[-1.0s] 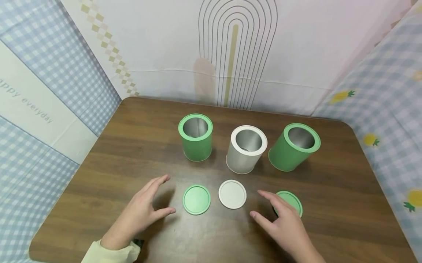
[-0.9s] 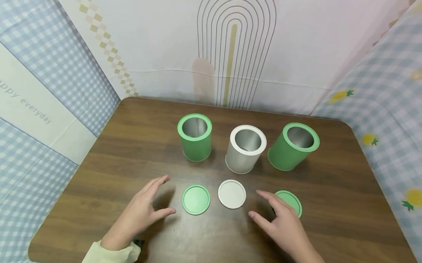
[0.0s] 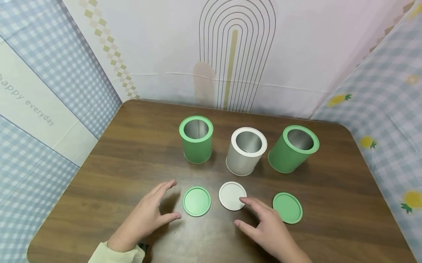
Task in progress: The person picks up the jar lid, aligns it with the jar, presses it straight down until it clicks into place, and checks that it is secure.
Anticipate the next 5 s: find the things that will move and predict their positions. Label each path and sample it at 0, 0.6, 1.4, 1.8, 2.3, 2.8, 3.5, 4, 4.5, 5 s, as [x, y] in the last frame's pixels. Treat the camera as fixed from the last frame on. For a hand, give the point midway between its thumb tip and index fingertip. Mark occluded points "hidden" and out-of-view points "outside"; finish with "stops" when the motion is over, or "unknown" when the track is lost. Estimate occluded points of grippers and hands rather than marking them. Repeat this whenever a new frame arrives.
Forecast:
left hand: [180, 198] [183, 201] [188, 201] [188, 201] [191, 201] [192, 200] [193, 203] [194, 202] stops
right hand: [239, 210] [229, 213] [217, 216] [215, 214] [214, 209] [212, 208] [210, 210] [211, 206] [211, 202] [211, 200]

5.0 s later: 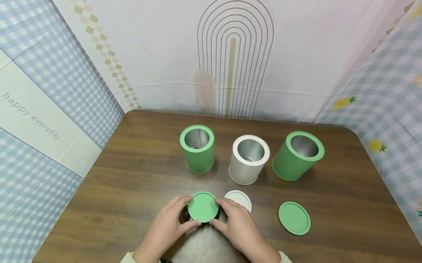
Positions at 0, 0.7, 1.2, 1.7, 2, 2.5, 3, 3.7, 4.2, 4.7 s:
green round lid: [203, 207] [202, 202] [200, 200] [198, 198] [199, 196] [197, 192] [197, 186] [196, 180] [194, 175] [195, 173]
left hand: [198, 211] [197, 206] [195, 205] [193, 202] [194, 200] [191, 197] [191, 191] [190, 185] [188, 180] [187, 178]
right hand: [214, 210] [213, 206] [211, 204] [210, 202] [211, 200] [208, 195] [209, 190] [205, 184] [205, 180] [206, 179]

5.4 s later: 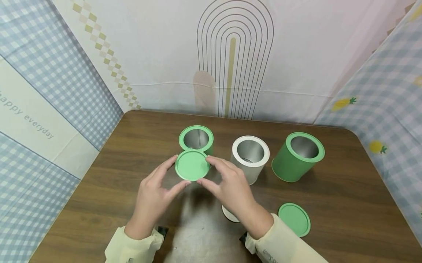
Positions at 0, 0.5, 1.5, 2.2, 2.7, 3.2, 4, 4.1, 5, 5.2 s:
green round lid: [193, 165] [193, 159] [194, 148] [195, 140] stops
left hand: [185, 170] [186, 163] [187, 153] [189, 144] [190, 141] stops
right hand: [203, 170] [203, 164] [204, 153] [205, 144] [204, 140] stops

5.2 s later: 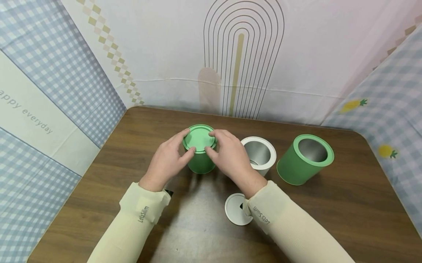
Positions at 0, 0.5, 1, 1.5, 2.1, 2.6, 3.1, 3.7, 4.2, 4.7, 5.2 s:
left hand: [194, 139] [194, 137] [196, 138] [198, 139] [195, 136] [196, 137] [206, 147] [212, 156] [221, 166] [225, 172] [231, 178]
right hand: [209, 140] [208, 140] [208, 139] [208, 138] [208, 137] [210, 143] [215, 144] [222, 152] [230, 161] [232, 173] [236, 183]

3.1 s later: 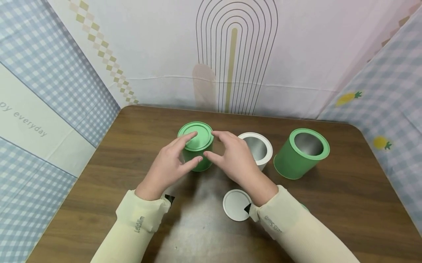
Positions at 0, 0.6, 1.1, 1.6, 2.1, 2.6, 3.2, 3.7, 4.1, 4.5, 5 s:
left hand: [201, 145] [207, 154] [216, 164] [220, 169] [226, 176] [231, 181] [235, 186] [235, 192] [236, 194] stops
right hand: [210, 142] [217, 150] [225, 158] [228, 170] [232, 180] [237, 186] [239, 189] [238, 194] [239, 196] [239, 197] [238, 199]

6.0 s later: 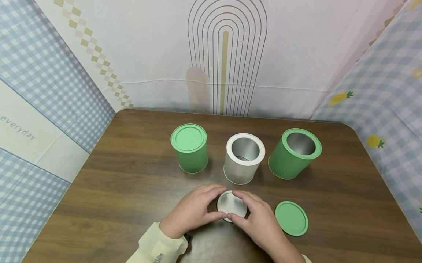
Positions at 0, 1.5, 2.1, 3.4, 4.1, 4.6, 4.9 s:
right hand: [232, 204] [240, 205] stops

